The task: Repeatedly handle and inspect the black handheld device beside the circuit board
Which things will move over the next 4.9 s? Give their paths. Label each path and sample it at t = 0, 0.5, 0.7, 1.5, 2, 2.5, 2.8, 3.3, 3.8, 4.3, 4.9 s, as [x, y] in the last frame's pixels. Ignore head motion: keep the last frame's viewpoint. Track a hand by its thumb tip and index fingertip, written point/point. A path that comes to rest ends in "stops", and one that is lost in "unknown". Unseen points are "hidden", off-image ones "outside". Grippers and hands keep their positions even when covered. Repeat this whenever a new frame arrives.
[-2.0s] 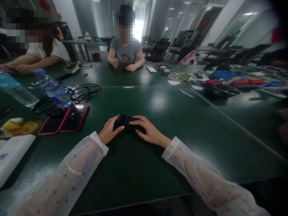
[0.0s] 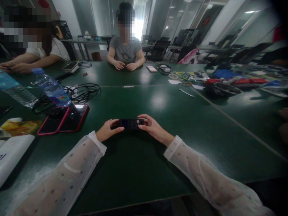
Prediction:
black device casing: [130, 125] [131, 124] [132, 123] [132, 120] [132, 120] [133, 119] [132, 119] [132, 119] [148, 103] [163, 106] [161, 106]
left hand: [123, 128]/[123, 121] [123, 124]/[123, 120] [123, 123]/[123, 120] [118, 118]/[120, 116] [118, 123]/[120, 115] [120, 126]/[119, 113] [121, 128]/[119, 113] [123, 128]/[119, 115] [122, 128]/[120, 115] [122, 128]/[121, 115] [122, 128]/[121, 118]
right hand: [140, 126]/[139, 118] [136, 132]/[136, 120] [137, 130]/[136, 119] [137, 128]/[137, 116] [137, 128]/[137, 116] [137, 127]/[137, 116] [137, 127]/[137, 115] [137, 127]/[137, 116] [150, 113]/[156, 104] [163, 109]/[170, 105] [161, 111]/[167, 106]

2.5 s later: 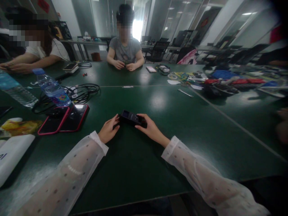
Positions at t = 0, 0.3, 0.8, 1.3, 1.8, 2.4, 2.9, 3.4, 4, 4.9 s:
black device casing: [132, 119] [132, 119] [132, 119] [147, 103] [162, 106] [160, 106] [160, 106] [160, 106] [160, 106] [133, 116]
right hand: [137, 127]/[137, 115] [137, 126]/[137, 115] [137, 126]/[137, 115] [150, 113]/[155, 104] [162, 109]/[169, 105] [160, 111]/[167, 106] [160, 111]/[167, 106] [160, 111]/[166, 106] [160, 111]/[166, 106] [137, 124]/[138, 111]

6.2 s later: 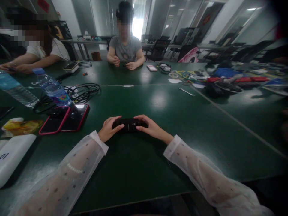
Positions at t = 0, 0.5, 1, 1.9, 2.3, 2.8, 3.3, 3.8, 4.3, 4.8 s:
black device casing: [130, 125] [129, 125] [129, 124] [130, 120] [131, 121] [134, 116] [146, 104] [162, 102] [159, 106] [158, 106]
right hand: [138, 128]/[134, 118] [138, 127]/[135, 118] [137, 126]/[136, 119] [137, 122]/[137, 119] [135, 127]/[135, 115] [135, 124]/[137, 112] [147, 114]/[152, 103] [162, 107]/[169, 101] [159, 110]/[165, 105] [159, 111]/[165, 105]

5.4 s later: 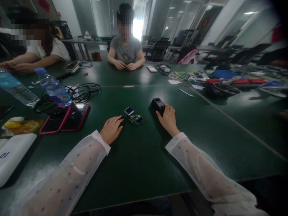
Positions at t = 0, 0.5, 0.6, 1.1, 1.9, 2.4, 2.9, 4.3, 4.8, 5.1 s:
black device casing: [158, 106] [155, 105] [152, 104] [134, 116] [128, 123] [129, 122] [130, 123] [138, 114] [136, 116] [135, 116]
left hand: [122, 126]/[124, 120] [122, 126]/[124, 120] [122, 126]/[124, 120] [122, 126]/[124, 120] [121, 121]/[120, 115] [122, 121]/[120, 116] [122, 123]/[121, 116] [124, 128]/[124, 119] stops
right hand: [158, 111]/[164, 103] [157, 110]/[160, 102] [154, 111]/[157, 102] [138, 124]/[137, 112] [136, 130]/[131, 121] [138, 124]/[138, 115] [139, 124]/[137, 117] [144, 114]/[144, 113] [139, 122]/[139, 111] [138, 123]/[138, 111]

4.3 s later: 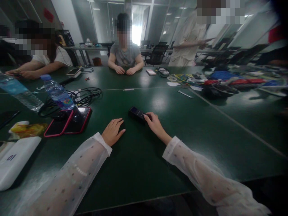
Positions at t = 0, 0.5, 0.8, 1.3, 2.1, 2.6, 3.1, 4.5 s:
black device casing: [139, 116] [136, 118] [135, 118] [135, 118] [134, 119] [134, 119] [136, 117] [158, 108]
right hand: [144, 116]/[144, 115] [139, 124]/[139, 113] [138, 125]/[138, 113] [138, 125]/[138, 113] [138, 127]/[138, 114] [138, 127]/[138, 114] [140, 123]/[141, 111] [157, 113]/[164, 107]

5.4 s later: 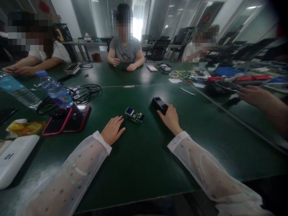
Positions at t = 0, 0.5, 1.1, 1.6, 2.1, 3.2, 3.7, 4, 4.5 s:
black device casing: [159, 106] [159, 105] [159, 106] [147, 104] [135, 116] [134, 117] [134, 116] stops
left hand: [125, 128]/[124, 119] [125, 128]/[124, 119] [125, 128]/[124, 119] [125, 128]/[124, 119] [125, 128]/[124, 119] [125, 128]/[122, 112] stops
right hand: [158, 110]/[165, 105] [159, 111]/[166, 104] [159, 111]/[166, 103] [151, 113]/[154, 102] [140, 123]/[138, 111] [139, 126]/[138, 112] [139, 124]/[140, 110] [140, 122]/[141, 110] [142, 120]/[141, 108]

